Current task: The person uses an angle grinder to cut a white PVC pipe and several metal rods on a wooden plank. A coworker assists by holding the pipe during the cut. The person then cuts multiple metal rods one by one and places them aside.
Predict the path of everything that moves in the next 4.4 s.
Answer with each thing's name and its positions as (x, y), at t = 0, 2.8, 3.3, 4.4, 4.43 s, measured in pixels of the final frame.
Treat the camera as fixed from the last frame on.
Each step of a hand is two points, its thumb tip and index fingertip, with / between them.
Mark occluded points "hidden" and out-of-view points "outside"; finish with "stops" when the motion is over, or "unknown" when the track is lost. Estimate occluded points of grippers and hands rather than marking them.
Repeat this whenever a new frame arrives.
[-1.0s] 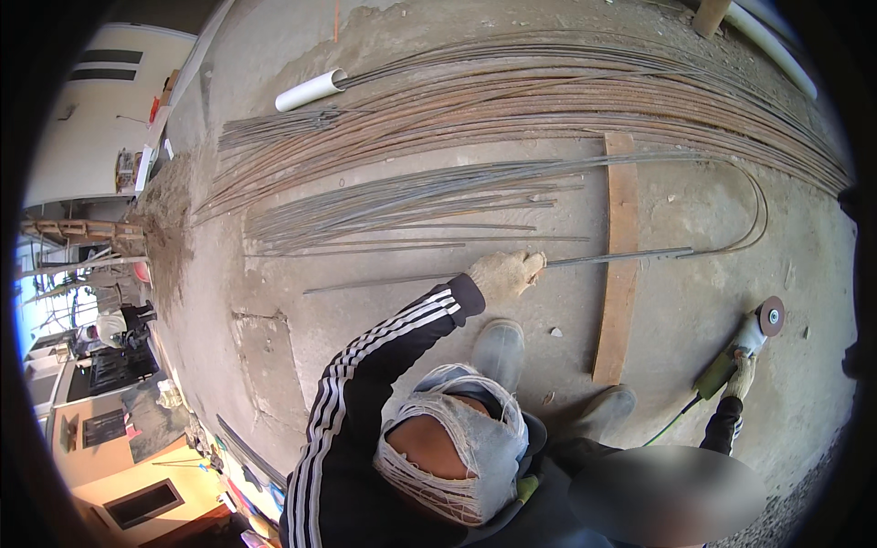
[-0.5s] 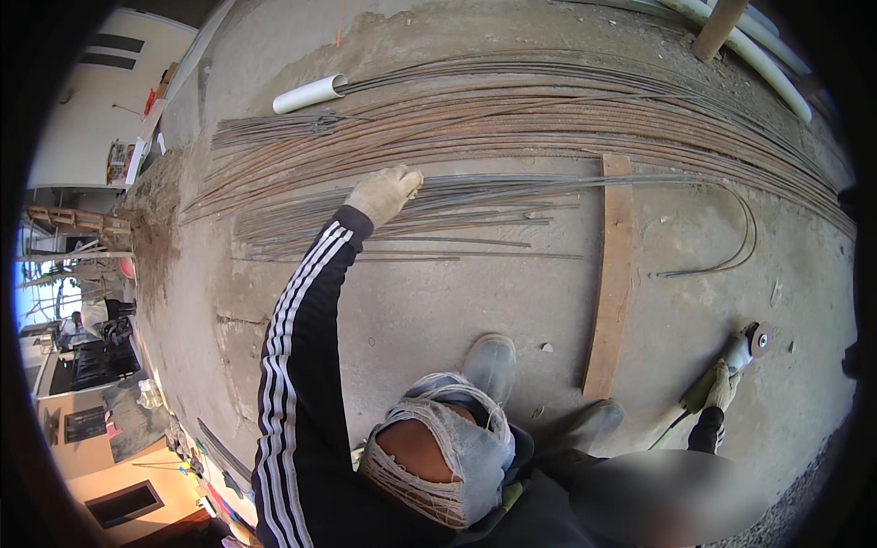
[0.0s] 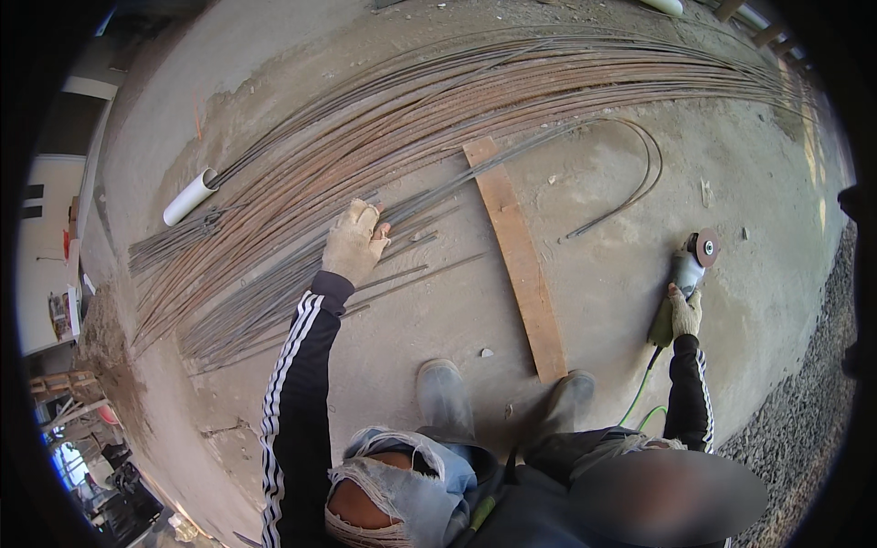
pair of hooked metal rods: (459, 179) (746, 64) hidden outside (509, 35)
right hand: (675, 284)/(684, 286) (597, 62)/(583, 92) (575, 119)/(576, 137) (629, 296)/(642, 271) (628, 298)/(640, 275)

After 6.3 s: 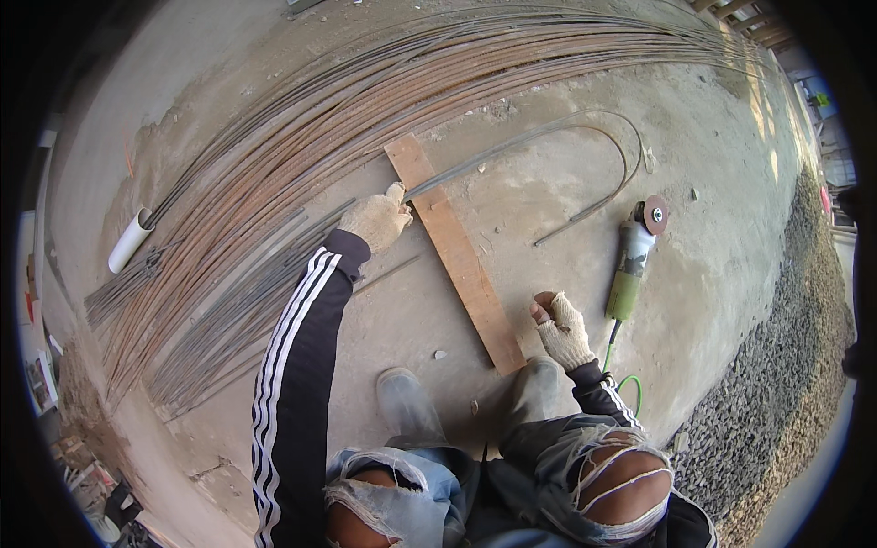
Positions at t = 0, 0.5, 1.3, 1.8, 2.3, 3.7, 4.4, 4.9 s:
pair of hooked metal rods: (428, 185) (408, 195) (389, 197) (379, 172) (382, 175) (361, 227) (334, 255) (370, 228)
left hand: (404, 216)/(396, 200) (393, 212)/(383, 186) (319, 285)/(315, 273) (267, 328)/(267, 310) (280, 378)/(279, 354) (286, 320)/(276, 310) (236, 316)/(244, 324) (230, 323)/(237, 317)
right hand: (533, 309)/(539, 301) (542, 307)/(545, 300) (592, 285)/(593, 284) (676, 338)/(678, 342) (645, 341)/(646, 342) (470, 312)/(473, 310) (382, 229)/(378, 210) (392, 226)/(393, 215)

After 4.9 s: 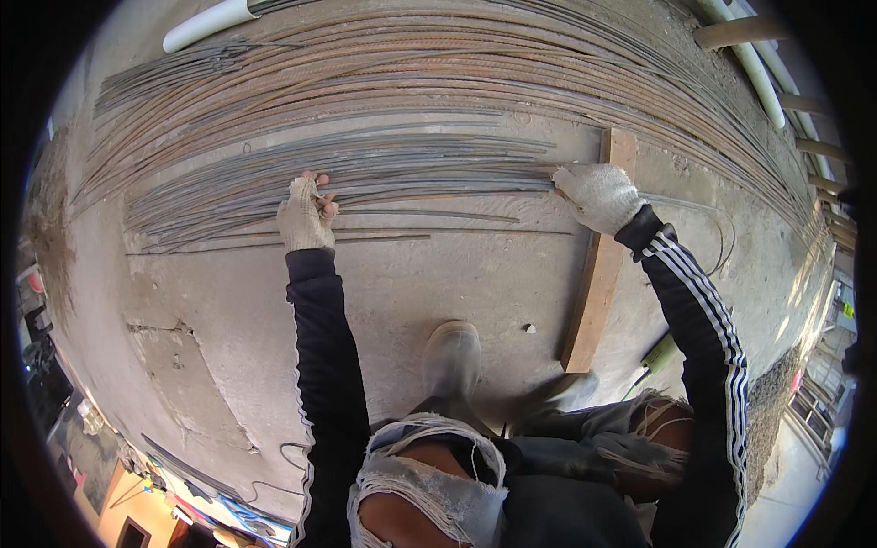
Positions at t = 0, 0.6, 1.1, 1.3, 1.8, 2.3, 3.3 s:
pair of hooked metal rods: (541, 178) (560, 201) (511, 197) (506, 198) (507, 198) (526, 197) (517, 197)
left hand: (301, 174)/(310, 171) (363, 179)/(369, 172) (319, 198)/(328, 181) (297, 207)/(298, 191) (303, 202)/(282, 196) (312, 225)/(289, 215) (386, 279)/(379, 270)
right hand: (564, 192)/(568, 182) (616, 217)/(622, 203) (574, 214)/(575, 197) (575, 211)/(575, 197) (578, 207)/(579, 199) (577, 212)/(577, 203) (535, 280)/(535, 267)

